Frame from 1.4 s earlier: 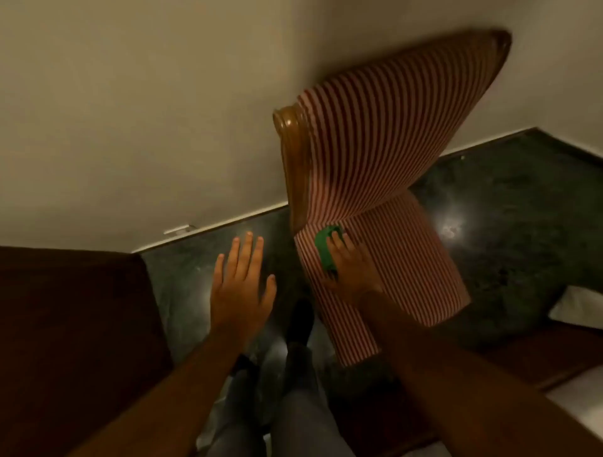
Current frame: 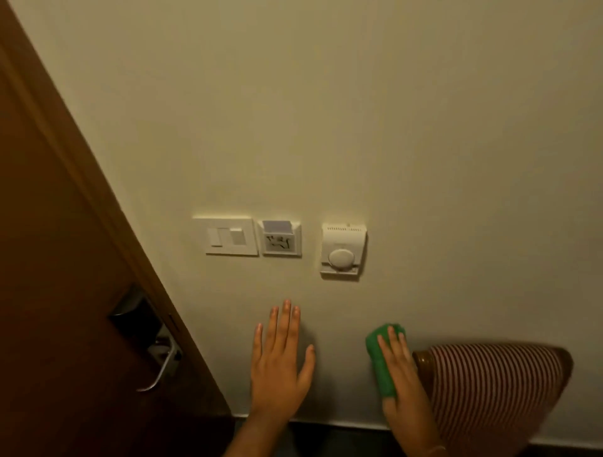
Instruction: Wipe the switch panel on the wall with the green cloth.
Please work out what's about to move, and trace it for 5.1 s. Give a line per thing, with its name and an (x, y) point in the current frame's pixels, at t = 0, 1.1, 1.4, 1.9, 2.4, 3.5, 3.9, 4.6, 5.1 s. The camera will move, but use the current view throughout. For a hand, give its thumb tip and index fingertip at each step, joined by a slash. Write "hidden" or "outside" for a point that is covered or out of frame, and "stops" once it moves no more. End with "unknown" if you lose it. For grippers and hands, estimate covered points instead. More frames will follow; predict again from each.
green cloth: (384, 358) (324, 263) (295, 253) (296, 262) (297, 256) (300, 253) (290, 249) (283, 251) (301, 259)
left hand: (309, 348)/(291, 306) (248, 274)/(223, 232) (240, 238)/(216, 199) (245, 232)/(219, 194) stops
right hand: (389, 390)/(376, 335) (324, 291)/(312, 239) (292, 281)/(278, 234) (291, 287)/(288, 244) (290, 277)/(294, 240) (295, 276)/(297, 236) (285, 271)/(284, 233) (278, 272)/(278, 235) (294, 278)/(297, 243)

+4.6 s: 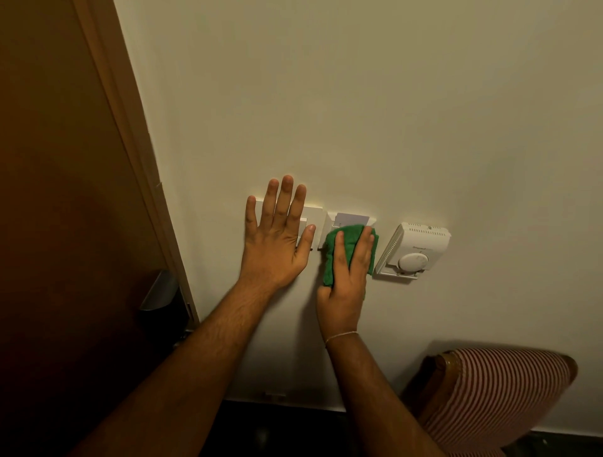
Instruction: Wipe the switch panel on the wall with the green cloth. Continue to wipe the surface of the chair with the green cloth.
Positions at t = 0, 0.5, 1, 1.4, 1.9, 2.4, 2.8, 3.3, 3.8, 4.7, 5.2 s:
green cloth: (348, 253) (367, 263) (356, 266) (364, 254) (363, 257) (353, 260) (346, 252) (355, 267) (375, 321) outside outside
left hand: (307, 225)/(293, 182) (309, 226)/(294, 183) (311, 225)/(296, 183) (309, 223)/(293, 180) (309, 226)/(292, 184) (308, 226)/(292, 184) (309, 226)/(294, 184) (307, 225)/(292, 182) (325, 338)/(304, 298) outside/(408, 439) outside/(404, 444)
right hand: (335, 274)/(347, 235) (353, 281)/(368, 246) (344, 287)/(357, 248) (350, 276)/(370, 238) (347, 278)/(366, 240) (340, 279)/(358, 242) (333, 268)/(348, 236) (340, 289)/(356, 248) (369, 350)/(366, 302) outside outside

